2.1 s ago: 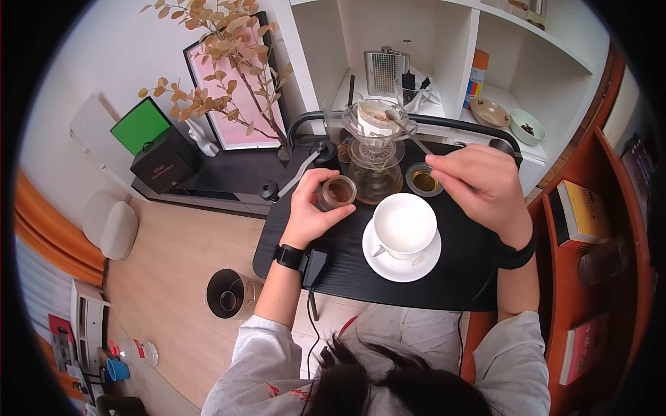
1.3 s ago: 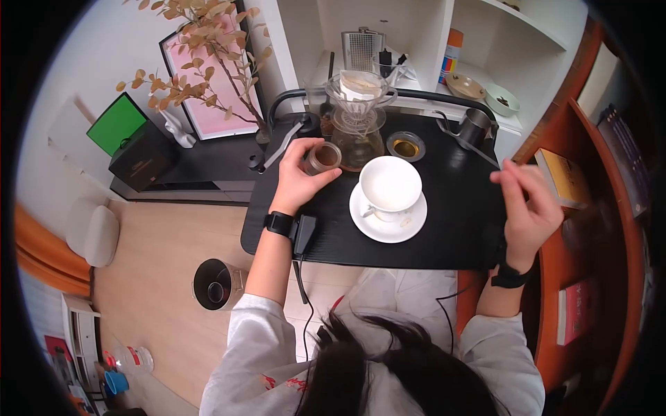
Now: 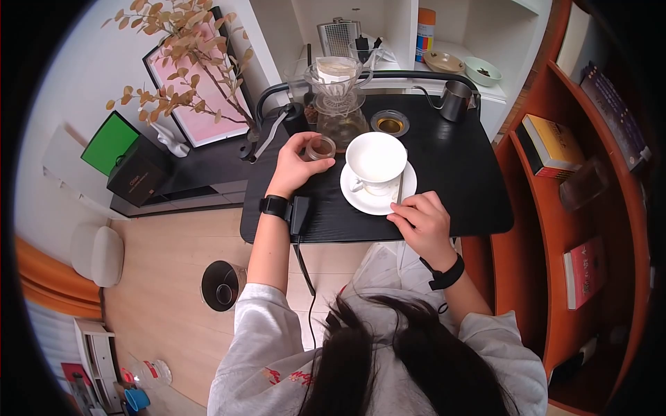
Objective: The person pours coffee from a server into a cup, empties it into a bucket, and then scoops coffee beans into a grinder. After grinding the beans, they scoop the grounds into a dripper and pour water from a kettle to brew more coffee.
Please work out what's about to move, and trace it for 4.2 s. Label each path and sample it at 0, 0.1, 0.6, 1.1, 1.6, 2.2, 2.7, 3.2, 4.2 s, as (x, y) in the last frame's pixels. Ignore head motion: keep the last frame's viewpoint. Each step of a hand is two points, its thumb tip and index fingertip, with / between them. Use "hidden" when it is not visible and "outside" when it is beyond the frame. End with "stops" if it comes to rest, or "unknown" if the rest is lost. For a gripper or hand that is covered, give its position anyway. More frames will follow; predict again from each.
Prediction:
black hand-crank coffee grinder: (296, 118) (296, 118) (296, 118) (296, 118) (296, 118) (296, 118) (295, 119) (285, 119) (307, 126)
left hand: (331, 163)/(321, 138) (332, 163)/(321, 139) (332, 164)/(323, 139) (333, 166)/(321, 139) (326, 157)/(316, 135) (299, 136)/(302, 146) (310, 132)/(293, 121) (298, 121)/(284, 113) (321, 137)/(308, 120)
right hand: (393, 216)/(397, 208) (393, 216)/(396, 208) (392, 219)/(394, 209) (391, 222)/(395, 208) (431, 137)/(446, 147) (385, 74)/(381, 72) (395, 83)/(394, 77) (395, 77)/(396, 73) (394, 78)/(398, 74)

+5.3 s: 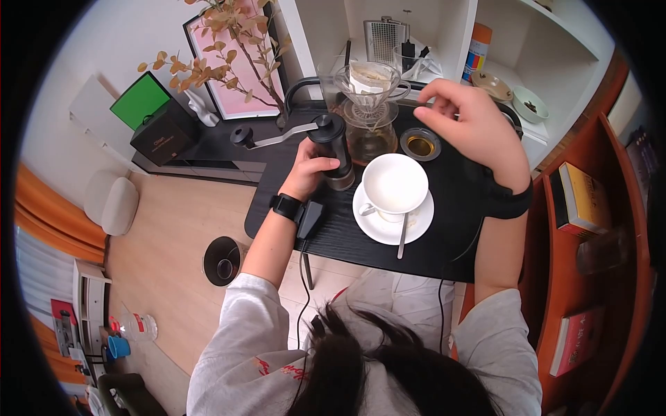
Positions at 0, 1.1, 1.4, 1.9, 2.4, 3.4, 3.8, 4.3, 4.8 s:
small glass coffee grounds jar: (340, 180) (338, 198) (337, 203) (323, 198) (322, 201) (321, 200) (323, 199) (326, 193) (329, 194)
black hand-crank coffee grinder: (333, 146) (336, 170) (336, 175) (331, 174) (332, 177) (335, 175) (330, 175) (331, 176) (337, 177)
left hand: (333, 164)/(343, 138) (321, 138)/(352, 143) (323, 135)/(358, 147) (300, 127)/(351, 146) (303, 127)/(357, 143) (303, 126)/(360, 148) (322, 166)/(343, 166) (334, 209)/(342, 177) (337, 209)/(336, 166)
right hand: (420, 115)/(425, 107) (343, 173)/(333, 146) (344, 179)/(332, 151) (344, 177)/(325, 145) (352, 180)/(328, 152) (354, 180)/(335, 152) (358, 179)/(336, 148) (360, 177)/(335, 149) (362, 182)/(339, 153)

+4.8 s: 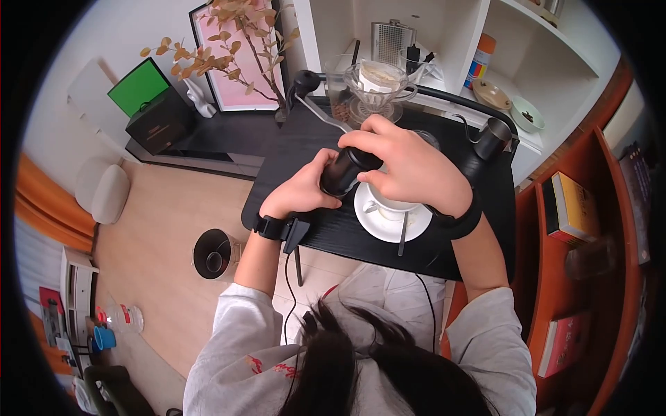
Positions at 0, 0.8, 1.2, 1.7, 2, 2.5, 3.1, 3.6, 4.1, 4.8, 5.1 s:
small glass coffee grounds jar: (331, 188) (325, 205) (325, 215) (324, 220) (327, 222) (327, 218) (326, 201) (335, 216) (325, 259) (332, 227) (343, 245)
black hand-crank coffee grinder: (349, 170) (359, 184) (364, 196) (366, 201) (370, 200) (365, 198) (364, 190) (374, 201) (371, 232) (370, 196) (345, 212)
left hand: (338, 204)/(340, 161) (348, 221)/(330, 156) (345, 235)/(346, 167) (341, 243)/(349, 172) (341, 245)/(353, 174) (344, 239)/(346, 171) (345, 207)/(329, 158) (358, 225)/(336, 170) (331, 286)/(365, 193) (357, 233)/(323, 169) (364, 249)/(334, 174)
right hand: (369, 177)/(348, 147) (408, 192)/(369, 165) (416, 201)/(378, 183) (420, 203)/(381, 189) (428, 197)/(386, 187) (416, 201)/(377, 180) (393, 206)/(372, 159) (407, 218)/(376, 193) (418, 239)/(389, 223) (382, 225)/(377, 141) (374, 240)/(350, 122)

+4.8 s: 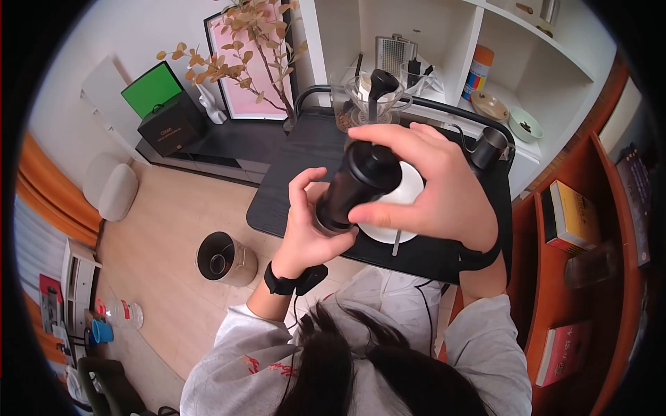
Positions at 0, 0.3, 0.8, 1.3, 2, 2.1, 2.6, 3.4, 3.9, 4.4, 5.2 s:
small glass coffee grounds jar: (328, 220) (336, 237) (327, 227) hidden hidden hidden hidden hidden (319, 186) (323, 178) (329, 160)
black hand-crank coffee grinder: (356, 184) (333, 194) (325, 181) (302, 180) (316, 195) (320, 192) (324, 183) (306, 170) (303, 148) (315, 145) (327, 121)
left hand: (351, 228)/(321, 168) (357, 243)/(331, 172) (362, 226)/(316, 166) (350, 224)/(319, 162) (344, 256)/(349, 193) (352, 245)/(348, 188) (364, 210)/(322, 161) (337, 208)/(307, 163) (328, 172)/(310, 151) (330, 172)/(325, 151) (325, 150)/(338, 132)
right hand: (367, 210)/(362, 138) (359, 223)/(338, 119) (321, 217)/(339, 114) (318, 213)/(297, 160) (322, 246)/(302, 173) (317, 237)/(304, 164) (310, 222)/(312, 155) (357, 174)/(354, 147) (468, 98)/(459, 91) (478, 94)/(471, 92) (504, 129)/(508, 143)

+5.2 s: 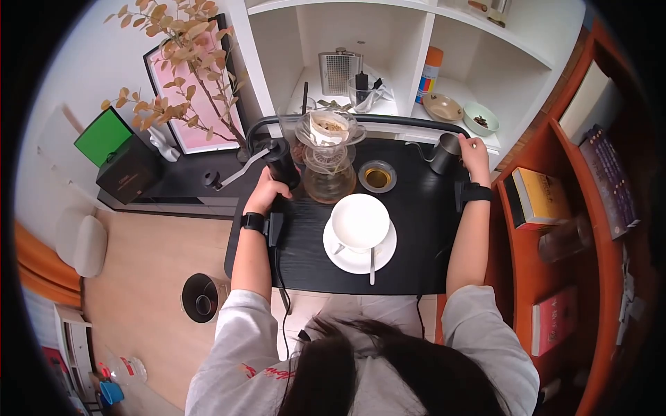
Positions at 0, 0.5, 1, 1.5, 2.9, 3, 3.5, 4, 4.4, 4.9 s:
steel gooseneck kettle: (446, 154) (441, 154) (438, 142) (384, 95) (314, 73) (316, 73) (316, 65) (305, 64) (313, 69) (309, 68)
left hand: (287, 194)/(296, 172) (286, 193)/(295, 169) (269, 179)/(291, 159) (267, 165)/(284, 154) stops
right hand: (461, 133)/(465, 144) (465, 139)/(464, 153) (473, 135)/(470, 141) (469, 87)/(476, 98) (419, 92)/(438, 110) (423, 92)/(442, 111) (425, 87)/(443, 108) (417, 85)/(435, 105) (410, 89)/(430, 109) (407, 89)/(429, 106)

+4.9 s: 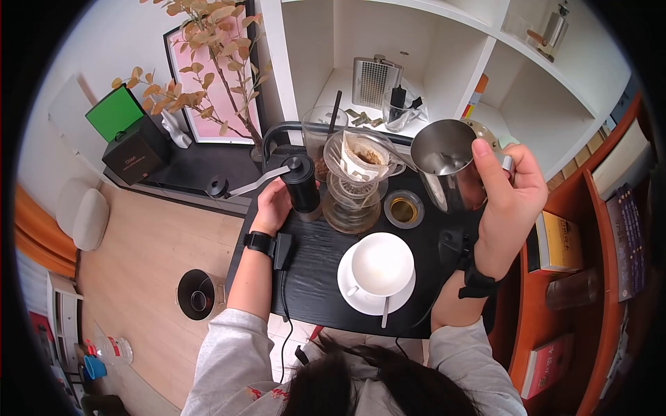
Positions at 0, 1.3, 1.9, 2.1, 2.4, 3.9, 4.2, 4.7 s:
steel gooseneck kettle: (450, 165) (477, 168) (473, 173) (474, 174) (448, 166) (475, 194) stops
right hand: (479, 140)/(498, 167) (510, 142)/(521, 171) (510, 143)/(523, 173) (510, 144)/(521, 173) (481, 135)/(500, 167) (500, 181)/(507, 193) (498, 183)/(501, 190) (510, 155)/(508, 158)

